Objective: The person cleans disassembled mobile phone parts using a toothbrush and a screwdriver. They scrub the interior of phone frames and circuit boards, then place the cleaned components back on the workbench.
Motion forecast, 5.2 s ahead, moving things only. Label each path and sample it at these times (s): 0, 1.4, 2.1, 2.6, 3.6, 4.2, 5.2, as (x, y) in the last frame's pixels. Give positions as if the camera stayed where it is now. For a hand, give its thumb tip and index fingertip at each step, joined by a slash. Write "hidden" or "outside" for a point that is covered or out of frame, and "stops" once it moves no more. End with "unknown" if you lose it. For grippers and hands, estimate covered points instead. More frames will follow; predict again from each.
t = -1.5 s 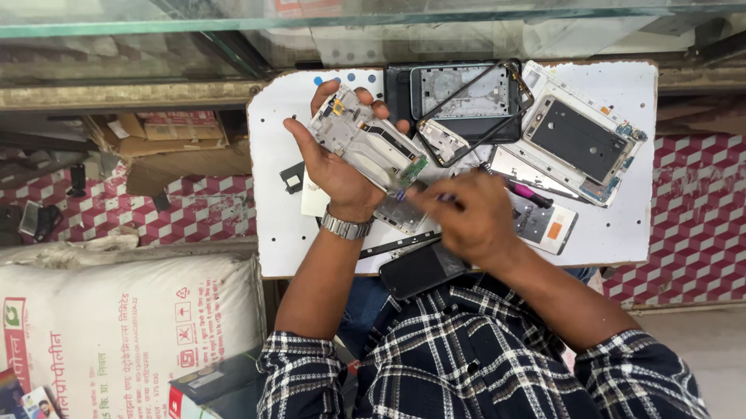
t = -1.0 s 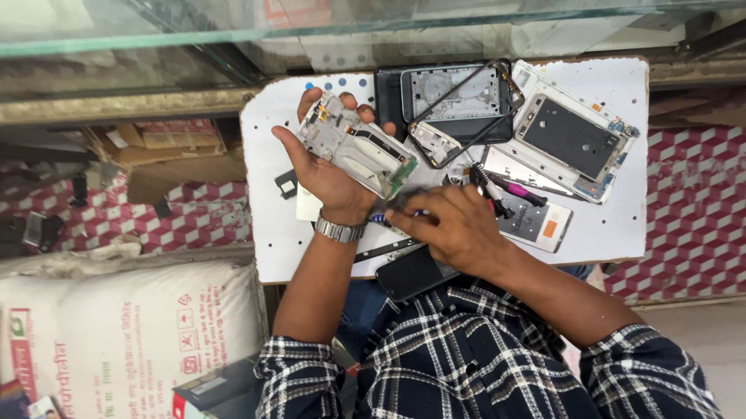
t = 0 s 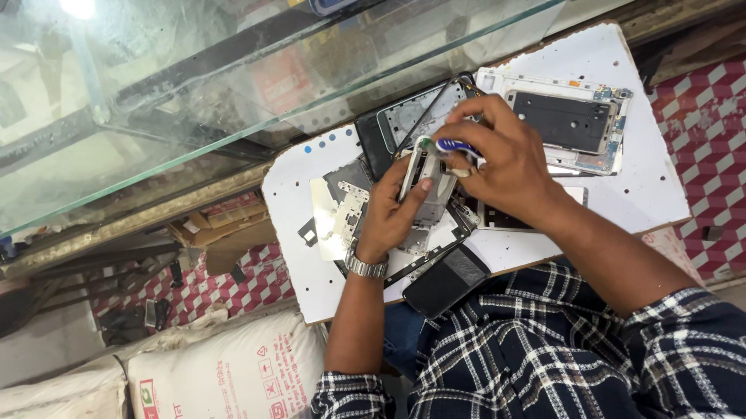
white phone chassis with green circuit board: (427, 180) (412, 167) (413, 163) (414, 169) (405, 165) (411, 173) (410, 183)
blue and white toothbrush: (469, 151) (441, 150) (448, 172) (434, 183) (457, 196) (462, 145) (465, 169)
left hand: (428, 183)/(425, 156) (419, 173)/(404, 140) (425, 180)/(399, 131) (417, 198)/(404, 140) (406, 191)/(376, 132) (398, 173)/(388, 144) (388, 168)/(387, 155)
right hand: (442, 157)/(441, 136) (419, 149)/(428, 141) (412, 149)/(413, 135) (406, 177)/(419, 156) (419, 180)/(424, 172) (418, 156)/(420, 120) (419, 164)/(417, 140)

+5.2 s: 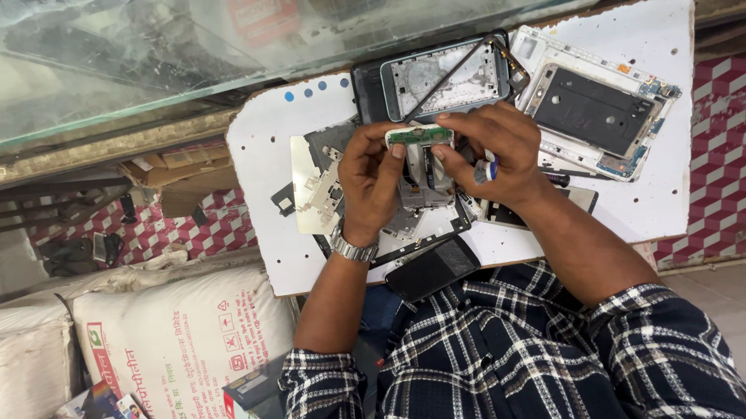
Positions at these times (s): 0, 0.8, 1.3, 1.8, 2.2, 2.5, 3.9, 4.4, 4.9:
white phone chassis with green circuit board: (423, 166) (426, 198) (428, 263) (427, 253) (429, 253) (442, 250) (411, 213) (406, 213) (399, 212)
blue and white toothbrush: (490, 161) (503, 211) (528, 246) (490, 259) (494, 270) (513, 251) (480, 275) (496, 265) (486, 243)
left hand: (400, 146)/(400, 129) (416, 172)/(423, 162) (416, 246)/(422, 236) (417, 244)/(422, 220) (422, 239)/(431, 228) (425, 242)/(434, 217) (417, 233)/(394, 192) (417, 238)/(379, 191) (416, 243)/(377, 194)
right hand: (436, 146)/(441, 119) (443, 198)/(451, 177) (493, 262)/(485, 223) (440, 251)/(445, 228) (441, 253)/(445, 232) (457, 243)/(459, 218) (438, 255)/(434, 244) (449, 244)/(446, 236) (473, 241)/(455, 208)

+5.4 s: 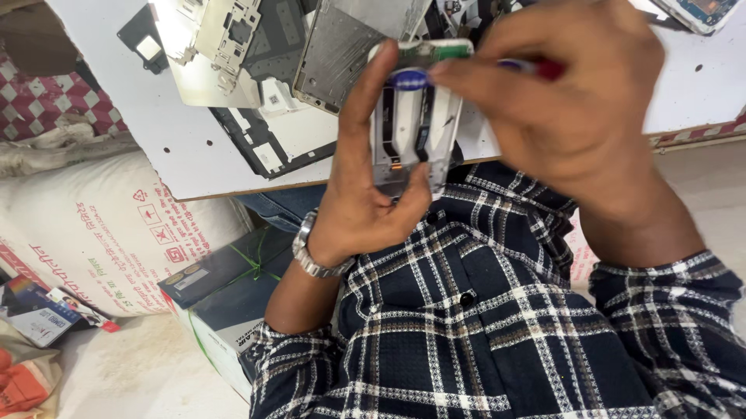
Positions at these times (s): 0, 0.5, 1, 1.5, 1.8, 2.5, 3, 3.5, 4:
white phone chassis with green circuit board: (416, 119) (426, 117) (396, 112) (371, 109) (336, 110) (303, 101) (339, 128) (457, 150) (463, 159)
blue and white toothbrush: (484, 70) (541, 87) (478, 109) (474, 134) (477, 154) (555, 104) (534, 187) (655, 111) (610, 101)
left hand: (416, 169)/(363, 70) (421, 172)/(373, 60) (400, 170)/(339, 61) (390, 162)/(314, 70) (378, 160)/(277, 57) (337, 141)/(245, 66) (382, 171)/(254, 116) (383, 205)/(383, 112) (407, 218)/(431, 97)
right hand: (479, 66)/(457, 71) (505, 98)/(494, 107) (462, 99)/(444, 106) (482, 121)/(476, 130) (487, 128)/(478, 137) (539, 105)/(524, 96) (461, 250)/(447, 123) (542, 101)/(544, 71) (500, 90)/(509, 69)

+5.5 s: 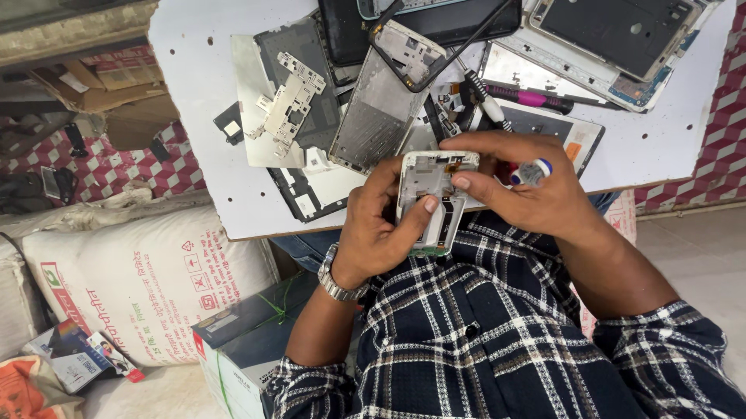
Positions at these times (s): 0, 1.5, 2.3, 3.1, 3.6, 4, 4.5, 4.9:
white phone chassis with green circuit board: (434, 201) (389, 180) (388, 106) stops
blue and white toothbrush: (521, 176) (508, 135) (471, 228) (534, 154) (525, 105) (493, 124) (469, 137) (446, 157)
black and red hollow phone bezel: (441, 33) (441, 33) (393, 137) (430, 157) (405, 154) (421, 161) (423, 163) (417, 142)
left hand: (429, 201)/(421, 158) (398, 183)/(362, 123) (384, 202)/(360, 101) (334, 213)/(342, 138) (359, 168)/(390, 90) (367, 164)/(404, 101) (377, 186)/(395, 106) (354, 188)/(389, 106)
right hand: (459, 180)/(449, 143) (492, 132)/(469, 90) (437, 194)/(427, 184) (498, 139)/(491, 108) (510, 132)/(513, 68) (489, 142)/(487, 103) (474, 151)/(456, 130) (452, 158)/(431, 148)

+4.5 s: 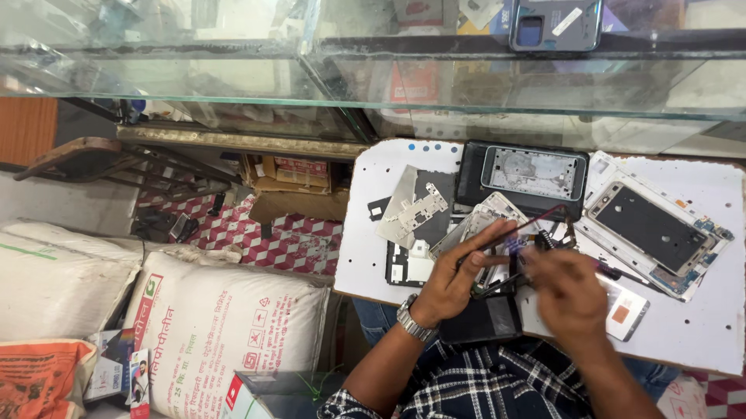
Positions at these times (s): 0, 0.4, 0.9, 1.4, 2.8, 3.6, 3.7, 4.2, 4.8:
blue and white toothbrush: (539, 261) (522, 263) (545, 253) (525, 253) (480, 261) (471, 266) (478, 271) (523, 243) (513, 260)
black and red hollow phone bezel: (513, 250) (511, 240) (508, 252) (514, 265) (509, 246) (487, 206) stops
left hand: (480, 255)/(500, 220) (467, 250)/(494, 221) (449, 235)/(493, 223) (452, 227)/(500, 234) (406, 244)/(480, 215) (392, 227)/(438, 211) (393, 223)/(434, 205) (404, 229)/(446, 206) (413, 242)/(451, 210)
right hand: (540, 274)/(532, 252) (525, 268)/(515, 252) (542, 260)/(539, 244) (543, 269)/(527, 257) (490, 275)/(467, 254) (476, 279)/(458, 266) (488, 281)/(464, 267) (506, 253)/(492, 250) (504, 258)/(497, 256)

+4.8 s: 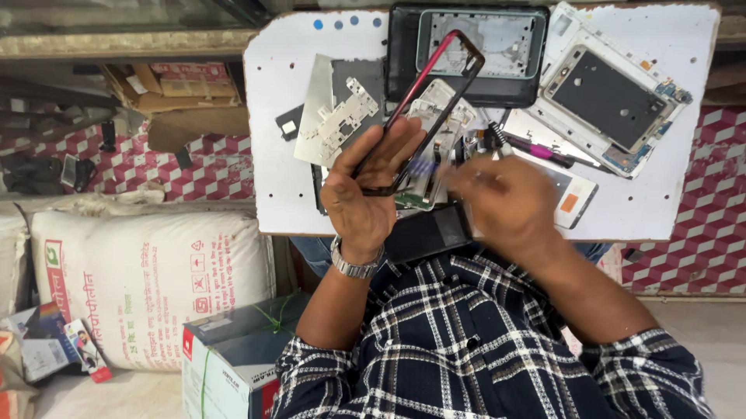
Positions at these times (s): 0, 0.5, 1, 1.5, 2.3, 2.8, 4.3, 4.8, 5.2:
blue and white toothbrush: (464, 177) (447, 195) (451, 186) (542, 158) (449, 196) (427, 215) (441, 215) (577, 165) (531, 190)
black and red hollow phone bezel: (420, 114) (429, 121) (442, 120) (432, 163) (384, 198) (368, 180) (347, 179) (314, 199) (357, 195)
left hand: (336, 182)/(380, 127) (369, 199)/(402, 139) (366, 193)/(401, 140) (316, 170)/(402, 146) (329, 242)/(387, 123) (285, 243)/(385, 143) (265, 238)/(351, 143) (236, 250)/(307, 161) (269, 240)/(362, 172)
right hand: (454, 176)/(445, 176) (445, 193)/(440, 191) (443, 181)/(440, 186) (504, 158)/(502, 143) (442, 199)/(441, 193) (428, 215)/(401, 215) (437, 201)/(427, 199) (562, 168)/(573, 152) (519, 189)/(520, 171)

